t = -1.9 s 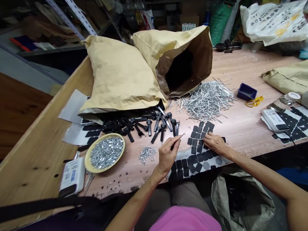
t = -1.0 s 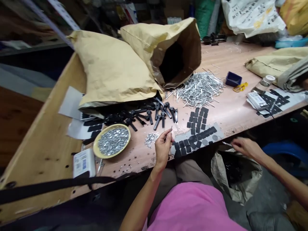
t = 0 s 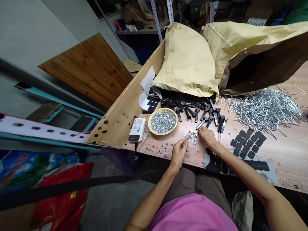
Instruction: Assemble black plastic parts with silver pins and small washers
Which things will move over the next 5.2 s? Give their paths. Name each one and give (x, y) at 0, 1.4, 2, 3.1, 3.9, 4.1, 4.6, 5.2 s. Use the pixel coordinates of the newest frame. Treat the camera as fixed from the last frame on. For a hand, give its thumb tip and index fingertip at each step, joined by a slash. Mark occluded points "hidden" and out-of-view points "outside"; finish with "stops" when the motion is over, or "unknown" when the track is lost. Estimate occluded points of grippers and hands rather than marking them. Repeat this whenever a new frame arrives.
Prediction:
black plastic part with silver pin: (182, 149) (222, 185) (218, 170) (210, 173) (236, 163) (241, 162) (273, 143) (274, 146)
left hand: (191, 140)/(190, 135) (243, 183)/(231, 167) (233, 170)/(232, 170) (229, 162)/(233, 167) (234, 149)/(232, 150) (235, 141)/(235, 142) (223, 126)/(219, 126) (222, 130)/(221, 130)
right hand: (200, 133)/(198, 133) (238, 172)/(233, 164) (237, 170)/(229, 167) (234, 159)/(228, 158) (238, 155)/(230, 157) (241, 151)/(235, 152) (258, 138)/(255, 139) (258, 145)/(251, 146)

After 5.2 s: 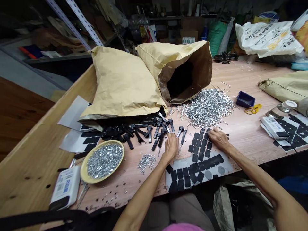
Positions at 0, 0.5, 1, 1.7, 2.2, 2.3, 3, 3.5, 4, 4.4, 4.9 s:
black plastic part with silver pin: (220, 135) (220, 149) (224, 149) hidden hidden hidden hidden hidden hidden hidden hidden
black plastic part with silver pin: (183, 137) (182, 145) (178, 166) (150, 219) (133, 219) (131, 214) (135, 202) (141, 196) (143, 191) (145, 189) (147, 188)
left hand: (176, 138)/(176, 138) (174, 137)/(175, 139) (177, 152)/(159, 131) (156, 185)/(157, 184) (135, 185)/(142, 184) (131, 182)/(139, 180) (140, 173)/(153, 167) (147, 172)/(158, 166) (151, 176)/(161, 170) (155, 179)/(162, 178) (161, 176)/(165, 173)
right hand: (210, 139)/(206, 142) (206, 143)/(206, 147) (208, 148)/(210, 152) (181, 172)/(179, 170) (154, 157)/(156, 158) (153, 157)/(154, 157) (149, 158)/(154, 155) (151, 165)/(157, 162) (155, 171)/(155, 171) (157, 177)/(158, 177) (161, 174)/(162, 174)

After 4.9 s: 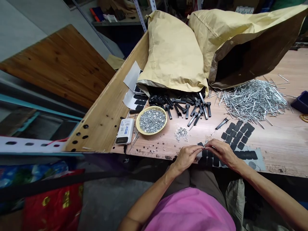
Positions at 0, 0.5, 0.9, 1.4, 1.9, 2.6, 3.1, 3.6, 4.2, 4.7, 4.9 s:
black plastic part with silver pin: (188, 155) (189, 155) (209, 153) (234, 145) (250, 142) (252, 153) (256, 154) (258, 206) hidden hidden hidden
black plastic part with silver pin: (221, 124) (221, 124) (221, 124) (221, 124) (222, 122) (204, 141) (211, 145) (178, 149) (173, 148) (181, 149) (182, 149)
left hand: (202, 150)/(205, 149) (204, 152)/(208, 151) (216, 143)/(218, 145) (232, 128)/(234, 130) (220, 126)/(219, 125) (216, 129)/(211, 125) (226, 136)/(220, 135) (187, 135)/(186, 133) (180, 139)/(180, 134) (190, 141)/(191, 136) (191, 141)/(193, 136)
right hand: (207, 149)/(203, 149) (208, 151)/(209, 154) (222, 144)/(217, 151) (239, 140)/(233, 139) (241, 132)/(239, 134) (243, 141)/(237, 142) (237, 148)/(234, 150) (270, 200)/(266, 189) (192, 136)/(190, 137) (191, 135)/(195, 134) (193, 136)/(196, 135)

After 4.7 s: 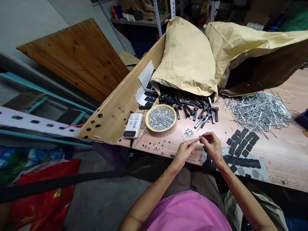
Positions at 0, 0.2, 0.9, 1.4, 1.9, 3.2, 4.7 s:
black plastic part with silver pin: (188, 150) (189, 150) (193, 155) (194, 155) (197, 155) (206, 154) (215, 157)
left hand: (199, 143)/(198, 138) (200, 143)/(200, 138) (206, 153)/(207, 149) (204, 151)/(211, 146) (212, 155)/(214, 151) (217, 153)/(224, 150) (226, 158)/(232, 158)
right hand: (200, 137)/(203, 136) (203, 138)/(205, 138) (210, 149)/(206, 149) (214, 147)/(210, 148) (220, 154)/(214, 153) (228, 151)/(222, 150) (238, 159)/(232, 158)

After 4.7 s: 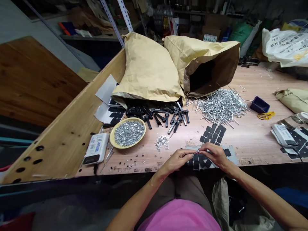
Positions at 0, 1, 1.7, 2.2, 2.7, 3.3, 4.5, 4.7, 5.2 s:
black plastic part with silver pin: (186, 156) (184, 156) (189, 155) (185, 158) (190, 154) (175, 152) (169, 151) (164, 152) (162, 152)
left hand: (194, 154)/(200, 152) (196, 152)/(201, 148) (203, 154)/(204, 160) (198, 151)/(201, 149) (199, 147)/(203, 142) (186, 140)/(188, 138) (180, 137)/(181, 134) (174, 137)/(174, 134) (170, 136)/(171, 133)
right hand: (201, 152)/(199, 152) (204, 146)/(202, 151) (204, 154)/(202, 156) (204, 142)/(203, 153) (204, 136)/(204, 150) (187, 136)/(185, 135) (198, 136)/(196, 137) (196, 134)/(194, 134) (185, 126)/(184, 128)

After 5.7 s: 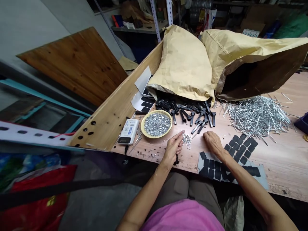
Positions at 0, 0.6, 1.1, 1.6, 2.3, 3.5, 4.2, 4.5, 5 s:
black plastic part with silver pin: (177, 151) (175, 151) (182, 151) (188, 153) (192, 156) (202, 158) (247, 156) (260, 154) (256, 166)
black plastic part with silver pin: (201, 127) (201, 127) (201, 127) (201, 127) (201, 127) (201, 127) (201, 127) (203, 127) (209, 129)
left hand: (186, 135)/(185, 131) (184, 137)/(184, 134) (192, 142)/(193, 139) (200, 146)/(200, 140) (206, 155)/(208, 153) (212, 150)/(214, 150) (211, 141)/(211, 138) (203, 132)/(200, 130) (219, 133)/(213, 130)
right hand: (206, 137)/(203, 139) (193, 137)/(192, 138) (194, 135)/(198, 134) (201, 142)/(203, 141) (207, 152)/(204, 151) (217, 142)/(218, 156) (240, 150)/(235, 150) (253, 146)/(247, 147) (244, 156)/(238, 156)

